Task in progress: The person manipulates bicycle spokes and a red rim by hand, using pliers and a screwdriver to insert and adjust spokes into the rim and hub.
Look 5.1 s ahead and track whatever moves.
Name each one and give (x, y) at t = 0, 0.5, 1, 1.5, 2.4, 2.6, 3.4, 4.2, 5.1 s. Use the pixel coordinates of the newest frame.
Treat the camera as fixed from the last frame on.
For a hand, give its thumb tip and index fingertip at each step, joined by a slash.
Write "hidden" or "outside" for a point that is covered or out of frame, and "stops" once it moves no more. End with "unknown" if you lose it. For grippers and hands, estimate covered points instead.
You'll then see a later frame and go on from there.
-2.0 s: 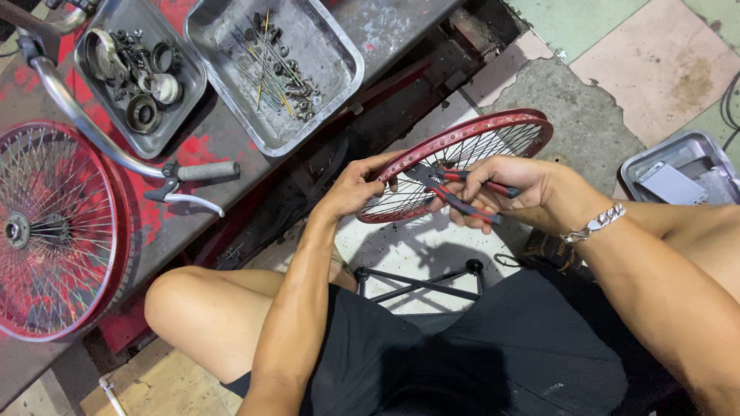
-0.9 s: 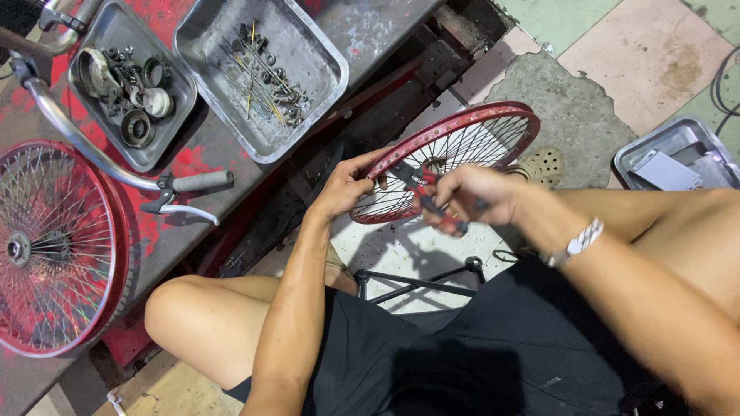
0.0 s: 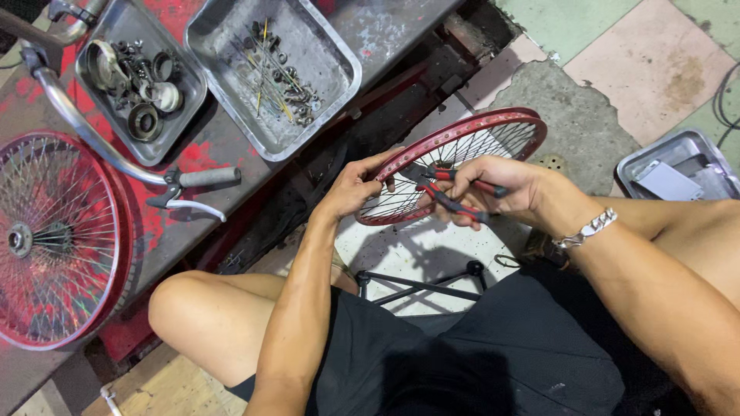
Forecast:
red spoked bicycle wheel: (451, 162) (452, 165) (450, 165) (456, 166) (452, 163) (452, 162) (455, 158) (435, 156) (400, 172)
red and black pliers: (449, 188) (394, 215) (449, 199) (401, 216) (424, 210) (398, 214) (450, 200) (413, 218) (399, 39)
left hand: (380, 190)/(402, 151) (386, 191)/(404, 153) (384, 191)/(403, 154) (390, 189)/(407, 153) (385, 189)/(406, 152) (384, 190)/(403, 151) (386, 187)/(408, 151) (406, 166)/(406, 157) (380, 175)/(383, 168)
right hand: (454, 193)/(427, 206) (384, 238)/(381, 218) (451, 199)/(423, 208) (391, 239)/(386, 218) (431, 225)/(416, 218) (392, 237)/(386, 217) (460, 215)/(445, 212) (410, 241)/(394, 215) (405, 69)/(414, 38)

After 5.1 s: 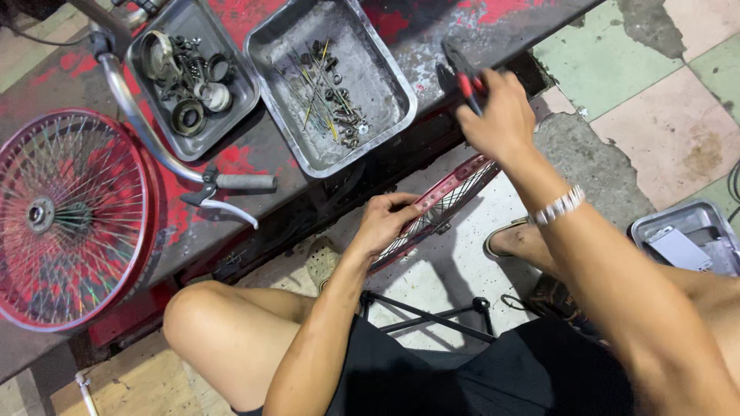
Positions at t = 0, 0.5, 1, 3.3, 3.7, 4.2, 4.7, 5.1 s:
red spoked bicycle wheel: (439, 208) (454, 186) (481, 189) hidden (506, 236) (477, 240) stops
red and black pliers: (466, 79) (452, 41) (484, 71) stops
orange and black screwdriver: hidden hidden hidden hidden (708, 169) (643, 269) (624, 264) (590, 243)
left hand: (419, 208)/(422, 201) (421, 204)/(426, 196) (456, 197)/(448, 193) unknown
right hand: (466, 108)/(481, 80) (444, 61)/(462, 21) (538, 216)/(544, 198) unknown

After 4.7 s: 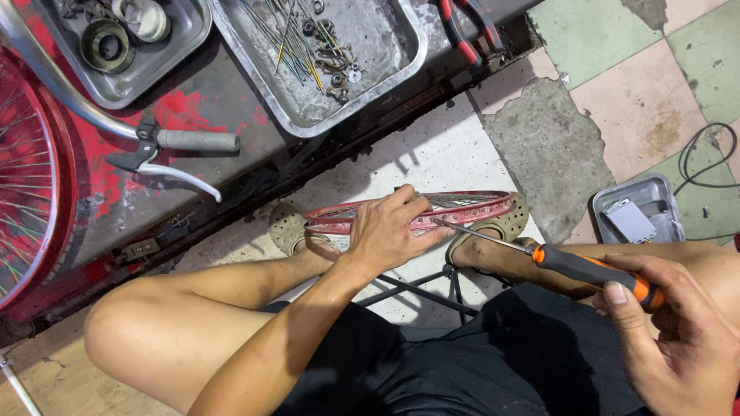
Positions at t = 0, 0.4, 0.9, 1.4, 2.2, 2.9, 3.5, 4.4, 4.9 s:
orange and black screwdriver: (555, 259) (533, 240) (514, 226) (501, 216) (472, 198) (472, 199) (483, 206) (483, 209) (511, 195)
left hand: (451, 236)/(424, 211) (452, 231)/(429, 210) (448, 226)/(430, 207) (448, 224)/(427, 203) (451, 224)/(431, 203) (455, 223)/(436, 203) (456, 224)/(435, 203) (454, 220)/(435, 201) (454, 212)/(432, 197)
right hand: (612, 284)/(617, 257) (582, 261)/(590, 227) (550, 244)/(556, 207) (565, 267)/(504, 209) (497, 251)/(497, 184) (493, 229)/(505, 170) (529, 226)/(499, 182) (510, 245)/(507, 191) (520, 217)/(560, 196)

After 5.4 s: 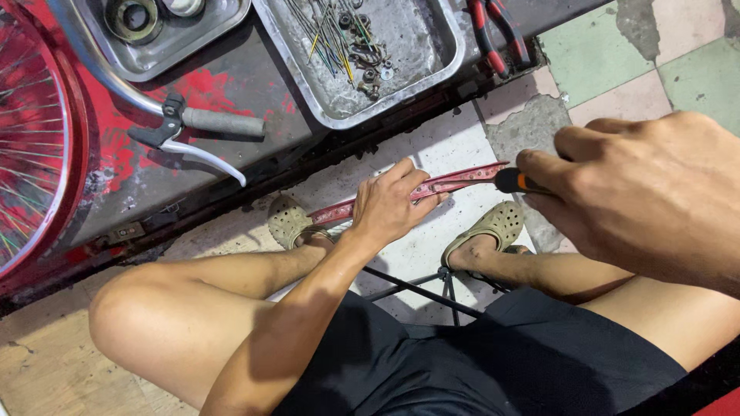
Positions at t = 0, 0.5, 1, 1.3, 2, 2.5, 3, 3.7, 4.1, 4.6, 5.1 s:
red spoked bicycle wheel: (410, 194) (405, 194) (403, 193) (403, 195) (403, 198) (393, 196) (398, 200) (433, 189) (428, 193) (413, 194) (440, 188)
orange and black screwdriver: (511, 180) (505, 180) (492, 180) (484, 165) (468, 168) (444, 160) (476, 173) outside outside stops
left hand: (444, 200)/(424, 181) (441, 197)/(421, 179) (444, 201)/(423, 177) (444, 204)/(426, 183) (445, 205)/(426, 190) (444, 209)/(421, 198) (440, 203)/(424, 187) (423, 199)/(412, 177) (440, 197)/(425, 164) (401, 205)/(393, 178) (428, 280)/(417, 247)
right hand: (527, 209)/(549, 170) (529, 203)/(546, 170) (508, 201)/(529, 164) (513, 181)/(542, 157) (513, 182)/(532, 149) (476, 218)/(551, 196) (494, 176)/(541, 185) (556, 21)/(576, 1) (487, 106)/(500, 76) (495, 191)/(496, 167) (443, 228)/(442, 178)

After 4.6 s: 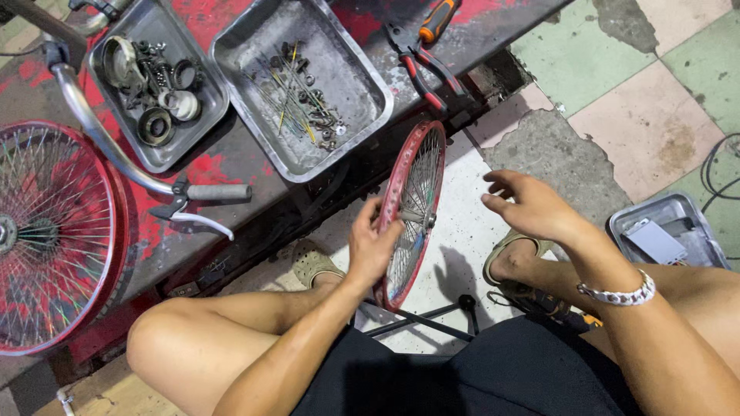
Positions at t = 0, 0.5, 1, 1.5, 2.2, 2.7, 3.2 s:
red spoked bicycle wheel: (413, 215) (430, 204) (427, 213) (438, 197) (425, 196) (449, 182) (449, 190)
left hand: (402, 225)/(394, 204) (437, 288)/(424, 260) (424, 243)/(415, 204) (427, 268)/(426, 241) (431, 281)/(430, 255) (441, 278)/(445, 264) (343, 176)/(335, 164)
right hand: (484, 198)/(485, 178) (435, 236)/(432, 196) (427, 303)/(419, 258) (431, 298)/(418, 261) (468, 310)/(452, 276) (478, 195)/(477, 186) (469, 212)/(475, 200)

